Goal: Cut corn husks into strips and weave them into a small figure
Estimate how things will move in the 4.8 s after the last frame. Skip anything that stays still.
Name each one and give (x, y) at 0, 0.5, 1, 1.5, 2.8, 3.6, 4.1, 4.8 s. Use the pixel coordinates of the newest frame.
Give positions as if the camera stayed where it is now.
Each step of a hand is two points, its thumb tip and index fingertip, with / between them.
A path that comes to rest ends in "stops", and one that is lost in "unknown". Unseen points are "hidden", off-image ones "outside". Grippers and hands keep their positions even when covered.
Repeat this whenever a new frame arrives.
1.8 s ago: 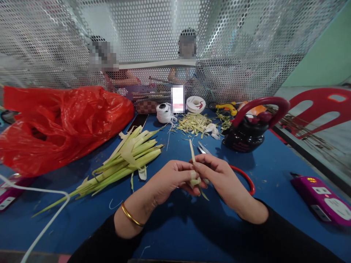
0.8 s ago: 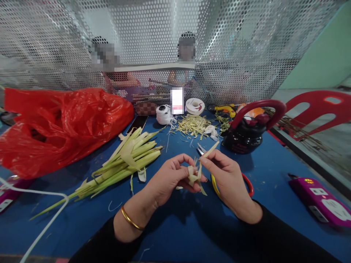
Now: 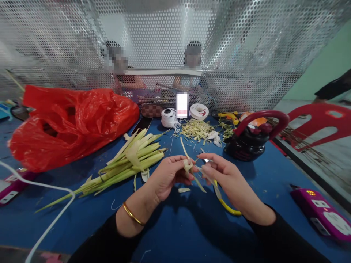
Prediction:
woven corn husk strip piece: (188, 167) (194, 172) (197, 178) (194, 173) (195, 172) (194, 175) (195, 175) (199, 172)
left hand: (194, 162)/(194, 164) (203, 166)/(199, 174) (205, 173)/(202, 178) (202, 169)/(200, 175) (199, 168)/(206, 169) (197, 168)/(205, 175) (200, 162)/(206, 176) (207, 168)/(207, 177)
right hand: (199, 166)/(196, 160) (202, 171)/(201, 163) (217, 157)/(213, 160) (199, 170)/(198, 174) (202, 170)/(200, 175) (202, 172)/(200, 177) (201, 172)/(200, 177) (203, 170)/(200, 164)

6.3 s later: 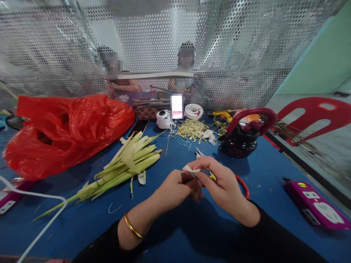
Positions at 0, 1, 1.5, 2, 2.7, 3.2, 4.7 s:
woven corn husk strip piece: (192, 172) (193, 175) (194, 177) (195, 179) (196, 177) (197, 174) (199, 180)
left hand: (209, 183)/(202, 194) (194, 163)/(200, 174) (195, 165)/(200, 167) (196, 166)/(203, 170) (195, 163)/(199, 173) (210, 181)/(207, 183) (204, 172)/(209, 189)
right hand: (198, 171)/(192, 171) (203, 160)/(204, 168) (203, 161)/(203, 168) (199, 162)/(201, 170) (200, 161)/(204, 169) (201, 162)/(204, 170) (209, 152)/(209, 149)

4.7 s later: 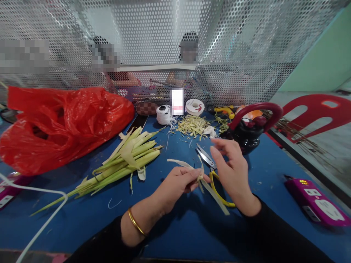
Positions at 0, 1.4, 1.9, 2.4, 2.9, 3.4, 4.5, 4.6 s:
woven corn husk strip piece: (200, 177) (191, 165) (190, 163) (188, 156) (189, 160) stops
left hand: (206, 169)/(211, 186) (194, 158)/(195, 164) (192, 160)/(190, 169) (192, 160)/(195, 159) (196, 163)/(197, 164) (196, 163)/(195, 161) stops
right hand: (211, 149)/(211, 145) (193, 167)/(197, 176) (200, 162)/(202, 171) (193, 170)/(193, 175) (187, 172)/(191, 186) (188, 175)/(190, 188) (187, 178)/(189, 191) (187, 178)/(189, 191)

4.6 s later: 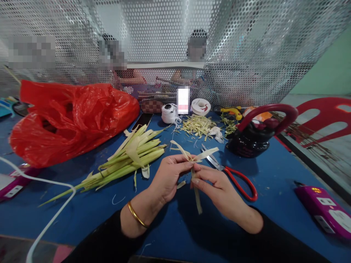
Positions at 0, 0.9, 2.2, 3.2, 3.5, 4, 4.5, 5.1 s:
woven corn husk strip piece: (193, 161) (192, 160) (200, 168) (203, 171) (200, 165) (196, 162) (197, 165) (200, 166)
left hand: (201, 164)/(200, 161) (199, 165)/(202, 168) (209, 171)/(204, 176) (210, 174)/(205, 183) (203, 164)/(203, 170) (193, 158)/(196, 164) (200, 164)/(199, 169) (205, 168)/(203, 173)
right hand: (193, 178)/(194, 192) (203, 164)/(205, 171) (202, 163)/(204, 167) (204, 161)/(209, 169) (205, 156)/(201, 163) (203, 162)/(203, 170) (205, 165)/(206, 173) (203, 161)/(201, 168)

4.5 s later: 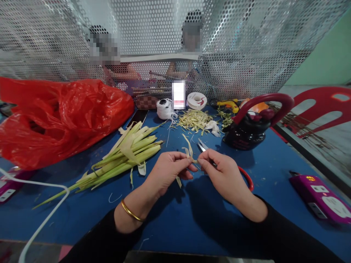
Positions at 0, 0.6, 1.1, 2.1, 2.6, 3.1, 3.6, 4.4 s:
woven corn husk strip piece: (192, 160) (196, 161) (197, 164) (196, 157) (200, 166) (195, 161) (190, 158) (192, 157)
left hand: (196, 159)/(195, 164) (201, 163)/(198, 168) (206, 168)/(198, 171) (196, 169)/(202, 172) (200, 176)/(207, 180) (194, 155)/(199, 162) (193, 154)/(191, 158) (185, 144)/(195, 157)
right hand: (200, 159)/(202, 168) (198, 156)/(197, 163) (199, 158)/(201, 164) (193, 159)/(196, 170) (199, 158)/(202, 167) (212, 146)/(208, 152) (195, 161)/(197, 169) (199, 151)/(196, 158)

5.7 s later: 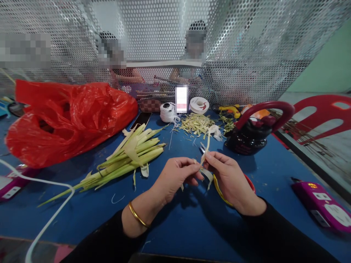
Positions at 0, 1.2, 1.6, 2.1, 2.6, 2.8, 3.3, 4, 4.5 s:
woven corn husk strip piece: (201, 167) (197, 161) (203, 159) (203, 164) (200, 166) (198, 166) (198, 171) (187, 165) (184, 159)
left hand: (203, 163)/(202, 170) (199, 161)/(200, 156) (201, 172)/(207, 160) (198, 162)/(198, 156) (208, 167)/(208, 167) (203, 165)/(205, 167) (206, 169)/(206, 177) (194, 155)/(195, 159) (184, 150)/(188, 150)
right hand: (204, 154)/(204, 162) (198, 160)/(194, 156) (202, 157)/(201, 154) (203, 157)/(197, 159) (200, 162)/(193, 161) (204, 157)/(196, 156) (203, 156)/(199, 166) (190, 183)/(184, 184) (190, 179)/(185, 176)

